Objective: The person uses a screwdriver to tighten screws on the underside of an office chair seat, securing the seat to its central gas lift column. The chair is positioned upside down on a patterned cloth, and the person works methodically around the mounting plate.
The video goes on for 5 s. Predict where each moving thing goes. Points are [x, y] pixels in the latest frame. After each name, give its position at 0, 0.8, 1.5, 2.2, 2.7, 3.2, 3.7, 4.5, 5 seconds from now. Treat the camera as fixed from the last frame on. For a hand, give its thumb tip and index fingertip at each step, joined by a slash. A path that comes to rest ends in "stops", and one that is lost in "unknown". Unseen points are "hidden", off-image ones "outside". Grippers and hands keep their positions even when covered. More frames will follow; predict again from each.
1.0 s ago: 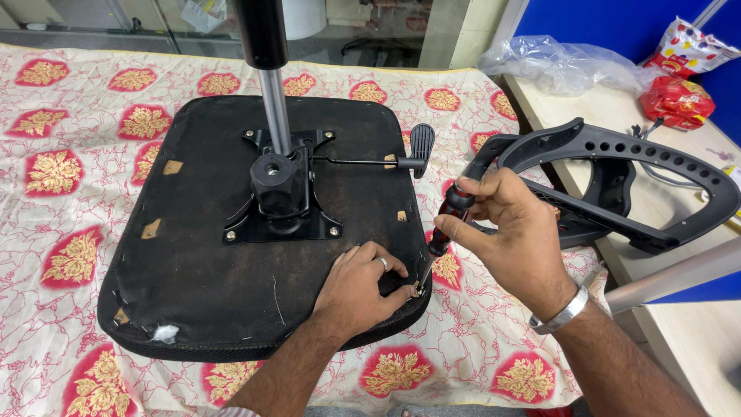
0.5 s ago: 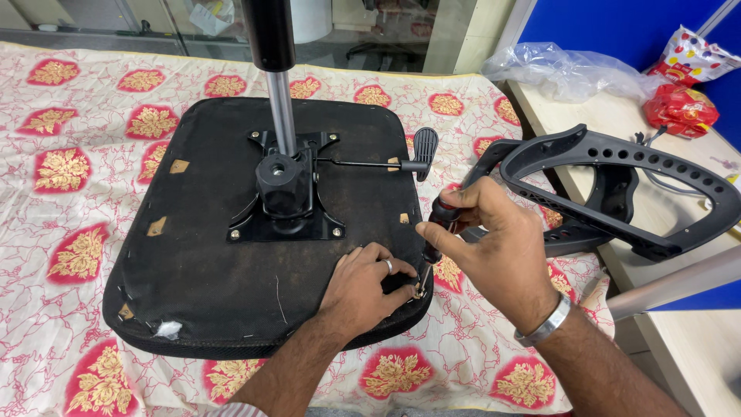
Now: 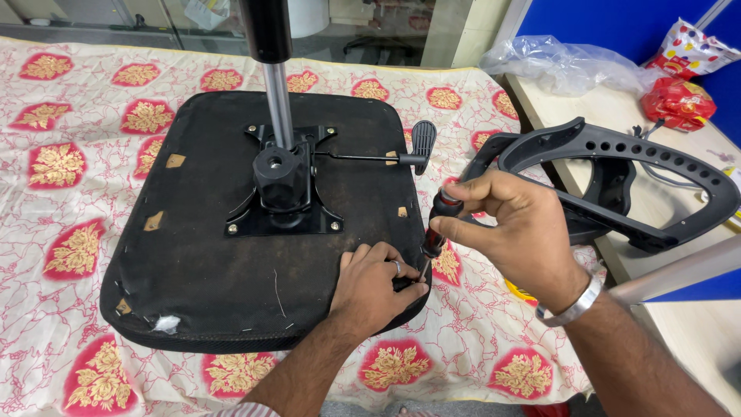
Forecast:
red and black screwdriver: [437, 229] [602, 209] [577, 281] [558, 249] [474, 236] [463, 240] [449, 193] [452, 189] [445, 144]
left hand: [425, 291]/[416, 281] [429, 291]/[421, 281] [426, 276]/[418, 277] [427, 276]/[419, 277] [418, 226]/[409, 209] [412, 216]/[406, 209] stops
right hand: [440, 225]/[455, 208] [581, 179]/[594, 175] [528, 287]/[525, 274] [510, 234]/[511, 233] [423, 207]/[422, 205] [417, 207]/[417, 206] [449, 140]/[442, 136] [439, 196]/[478, 138] [432, 157]/[474, 90]

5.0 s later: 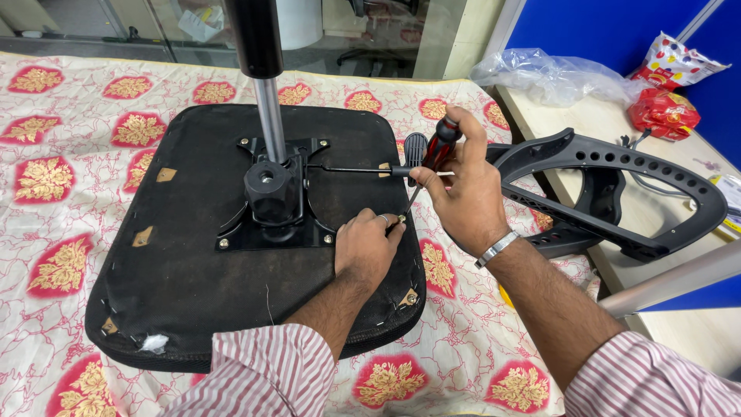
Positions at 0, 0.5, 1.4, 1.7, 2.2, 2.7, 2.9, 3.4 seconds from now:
red and black screwdriver: [431, 161] [431, 161] [419, 160] [415, 162] [414, 159] [409, 155] stops
right hand: [418, 173]/[457, 109] [416, 171]/[454, 106] [412, 165]/[434, 108] [408, 162]/[428, 105] [406, 154]/[429, 109] [406, 150]/[421, 105] [400, 149]/[421, 113] [404, 145]/[421, 111]

